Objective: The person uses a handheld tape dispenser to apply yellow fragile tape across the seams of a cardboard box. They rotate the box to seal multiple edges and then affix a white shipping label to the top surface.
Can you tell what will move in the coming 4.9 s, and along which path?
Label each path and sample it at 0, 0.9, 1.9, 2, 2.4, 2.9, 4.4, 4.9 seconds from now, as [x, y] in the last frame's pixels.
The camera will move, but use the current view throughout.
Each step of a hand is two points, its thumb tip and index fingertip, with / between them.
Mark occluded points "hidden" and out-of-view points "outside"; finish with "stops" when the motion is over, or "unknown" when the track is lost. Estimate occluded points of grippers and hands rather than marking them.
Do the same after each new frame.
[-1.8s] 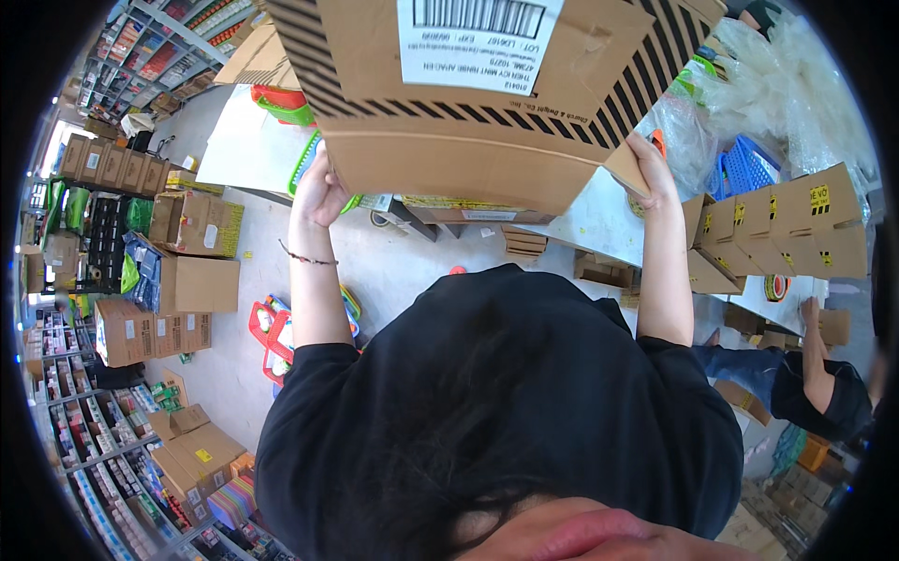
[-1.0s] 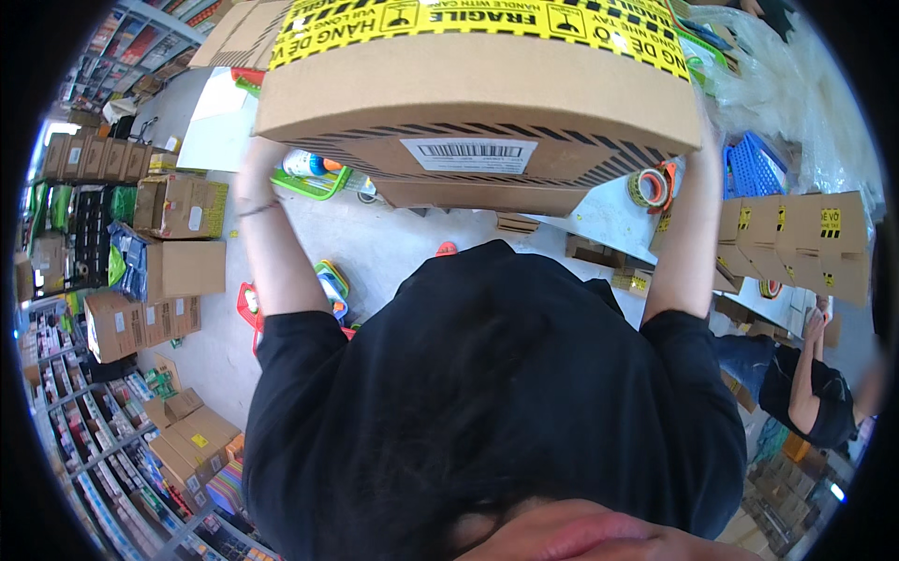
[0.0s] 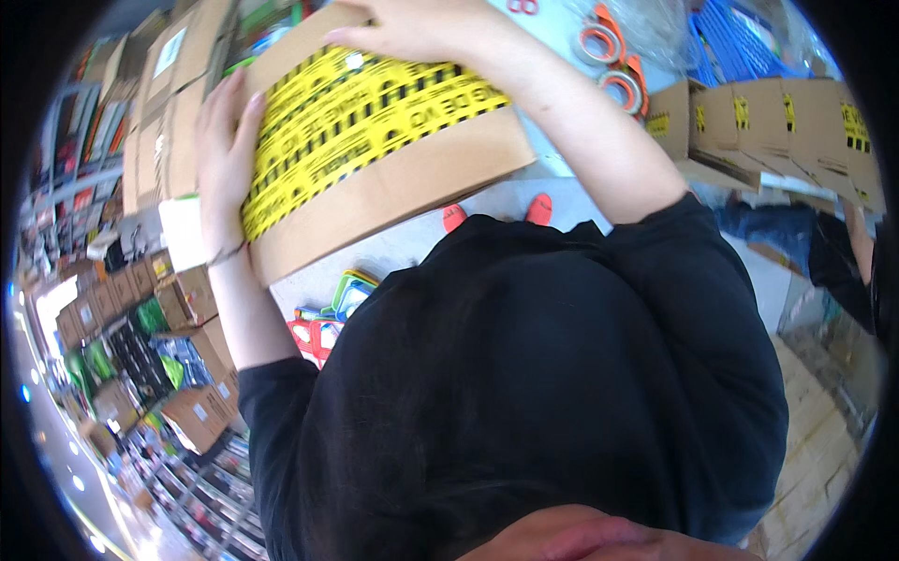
large cardboard box with yellow fragile tape: [377, 140] [386, 128] [413, 107] [395, 113] [399, 116] [418, 132] [340, 115] [335, 137]
left hand: [257, 104]/[241, 75] [290, 37]/[293, 47] outside [242, 39]/[257, 30] [272, 146]/[302, 113] [224, 100]/[264, 52] [283, 143]/[303, 106] [272, 149]/[291, 106]
right hand: [355, 29]/[359, 3] outside/[306, 7] outside outside [536, 19]/[520, 24] outside [224, 114]/[244, 96] [247, 68]/[272, 46]

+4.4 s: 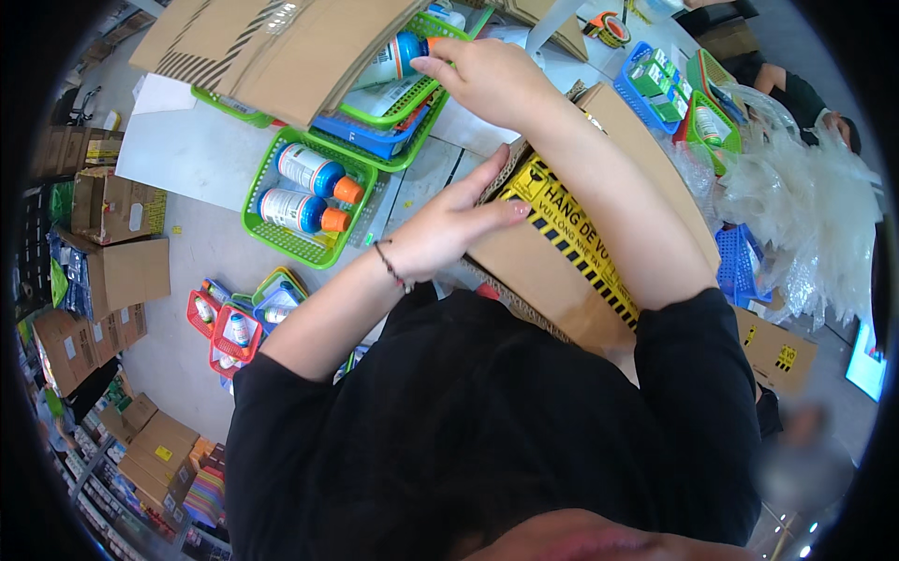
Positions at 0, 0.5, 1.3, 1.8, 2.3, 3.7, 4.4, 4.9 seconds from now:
large cardboard box with yellow fragile tape: [590, 231] [580, 248] [587, 228] [573, 211] [568, 227] [444, 333] [534, 261] [549, 316]
orange tape dispenser with yellow fragile tape: hidden hidden hidden [657, 273] [613, 268] [413, 525] [634, 365] [630, 472]
left hand: [522, 201]/[507, 153] [524, 205]/[514, 150] [456, 184]/[455, 174] [415, 188]/[423, 154] [394, 295]/[390, 246] [387, 195]/[401, 192] [488, 210]/[456, 200] [461, 205]/[464, 179]
right hand: [415, 68]/[435, 66] [485, 53]/[506, 53] [529, 54]/[546, 65] [662, 253]/[666, 247] [599, 268]/[613, 264] [735, 486]/[614, 379] [809, 360]/[747, 235] [775, 370]/[728, 326]

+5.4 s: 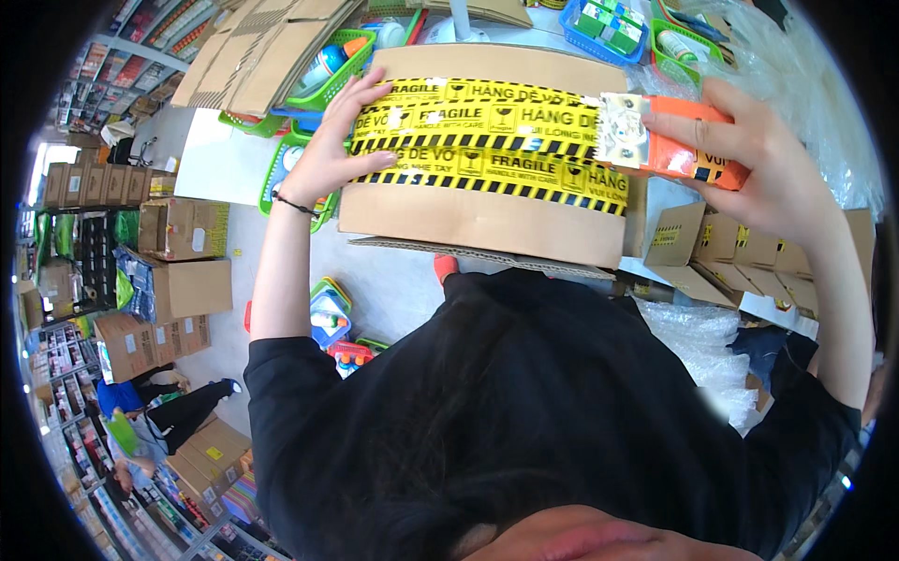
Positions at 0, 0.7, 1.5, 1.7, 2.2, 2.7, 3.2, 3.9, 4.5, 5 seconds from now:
large cardboard box with yellow fragile tape: [485, 154] [484, 141] [526, 223] [530, 213] [499, 198] [498, 195] [442, 193] [429, 167] [468, 163] [509, 195]
orange tape dispenser with yellow fragile tape: [667, 140] [644, 203] [697, 312] [669, 304] [640, 287] [630, 293] [560, 251] [613, 214] [613, 214] hidden
left hand: [395, 158]/[393, 87] [350, 161]/[304, 153] [548, 254]/[533, 242] [534, 244]/[519, 237] [524, 242]/[510, 229] [509, 240]/[554, 189] [496, 252]/[528, 206] [437, 284]/[434, 275] [306, 118]/[350, 120] [360, 192]/[402, 199]
right hand: [710, 175]/[655, 116] [643, 228]/[646, 176] [658, 317]/[687, 274] [642, 308]/[654, 265] [623, 306]/[629, 269] [628, 316]/[624, 288] [562, 269]/[554, 248] [602, 154]/[590, 148] [629, 162]/[628, 159] [628, 214]/[636, 215]

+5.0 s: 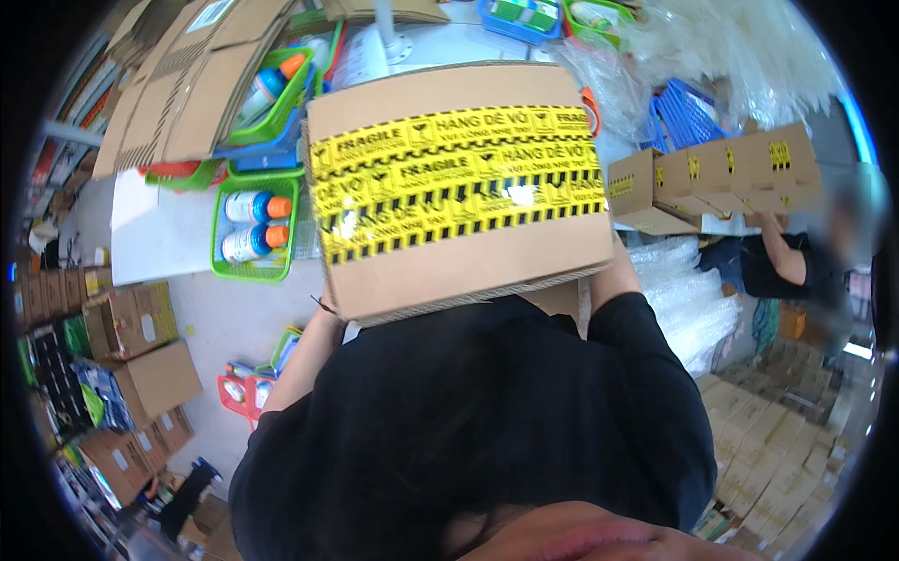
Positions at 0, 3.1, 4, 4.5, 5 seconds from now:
large cardboard box with yellow fragile tape: [461, 189] [506, 184] [484, 179] [456, 191] [434, 190]
orange tape dispenser with yellow fragile tape: hidden hidden hidden [518, 2] [633, 114]
left hand: [328, 221]/[369, 218] [376, 185]/[386, 191] [303, 185]/[339, 151] [367, 181]/[319, 110] [342, 197]/[309, 115]

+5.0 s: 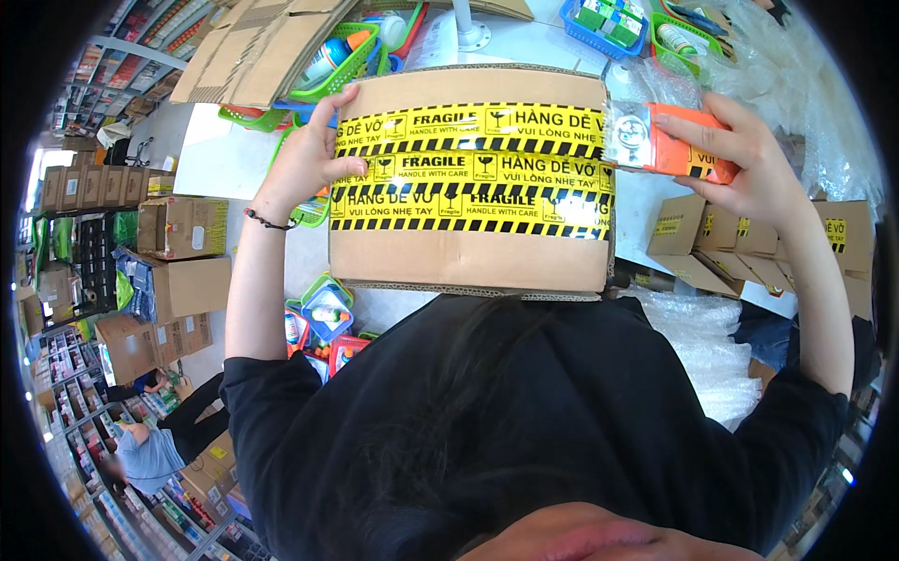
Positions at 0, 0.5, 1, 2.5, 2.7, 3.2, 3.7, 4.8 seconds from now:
large cardboard box with yellow fragile tape: [471, 180] [468, 177] [460, 152] [459, 164] [471, 166] [439, 165] [403, 151] [477, 155]
orange tape dispenser with yellow fragile tape: [671, 143] [653, 149] [632, 207] [674, 266] [666, 295] [563, 231] [607, 237] [675, 256]
left hand: [368, 168]/[353, 90] [376, 161]/[344, 95] [422, 133]/[411, 54] [554, 183]/[561, 121] [549, 181]/[587, 133] [521, 230]/[560, 168] [517, 223]/[544, 189] [284, 182]/[261, 157]
right hand: [691, 181]/[656, 120] [662, 175]/[648, 127] [627, 234]/[644, 183] [668, 291]/[687, 257] [661, 313]/[671, 286] [568, 242]/[565, 235] [580, 243]/[583, 231] [686, 276]/[700, 224]

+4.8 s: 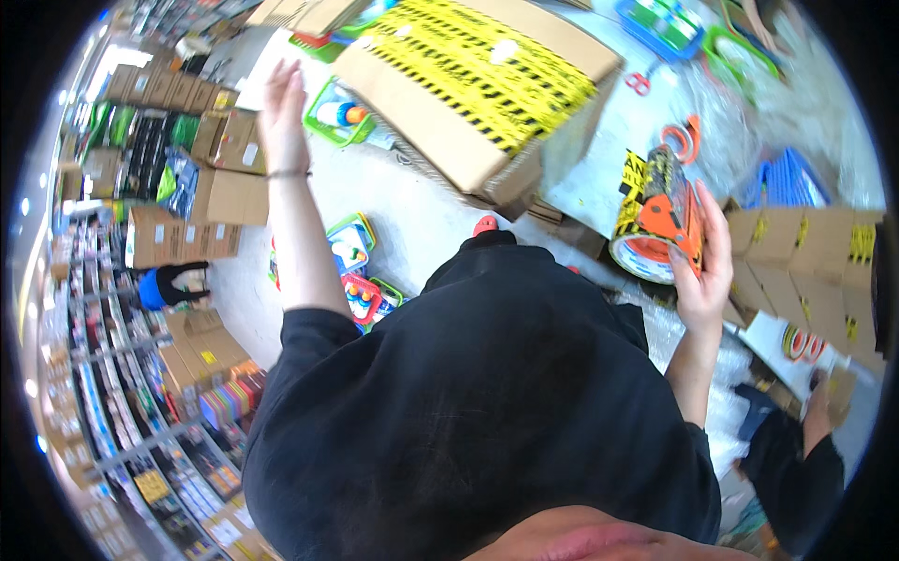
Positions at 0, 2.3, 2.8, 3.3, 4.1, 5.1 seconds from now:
large cardboard box with yellow fragile tape: [478, 91] [561, 145] [514, 119] [487, 102] [465, 93] [474, 95]
orange tape dispenser with yellow fragile tape: [660, 217] hidden hidden [282, 2] [610, 126] [660, 126]
left hand: [303, 77]/[295, 61] [437, 127]/[452, 135] [402, 131]/[413, 93] [359, 121]/[376, 93] [336, 94]/[349, 63] [363, 97]/[361, 53]

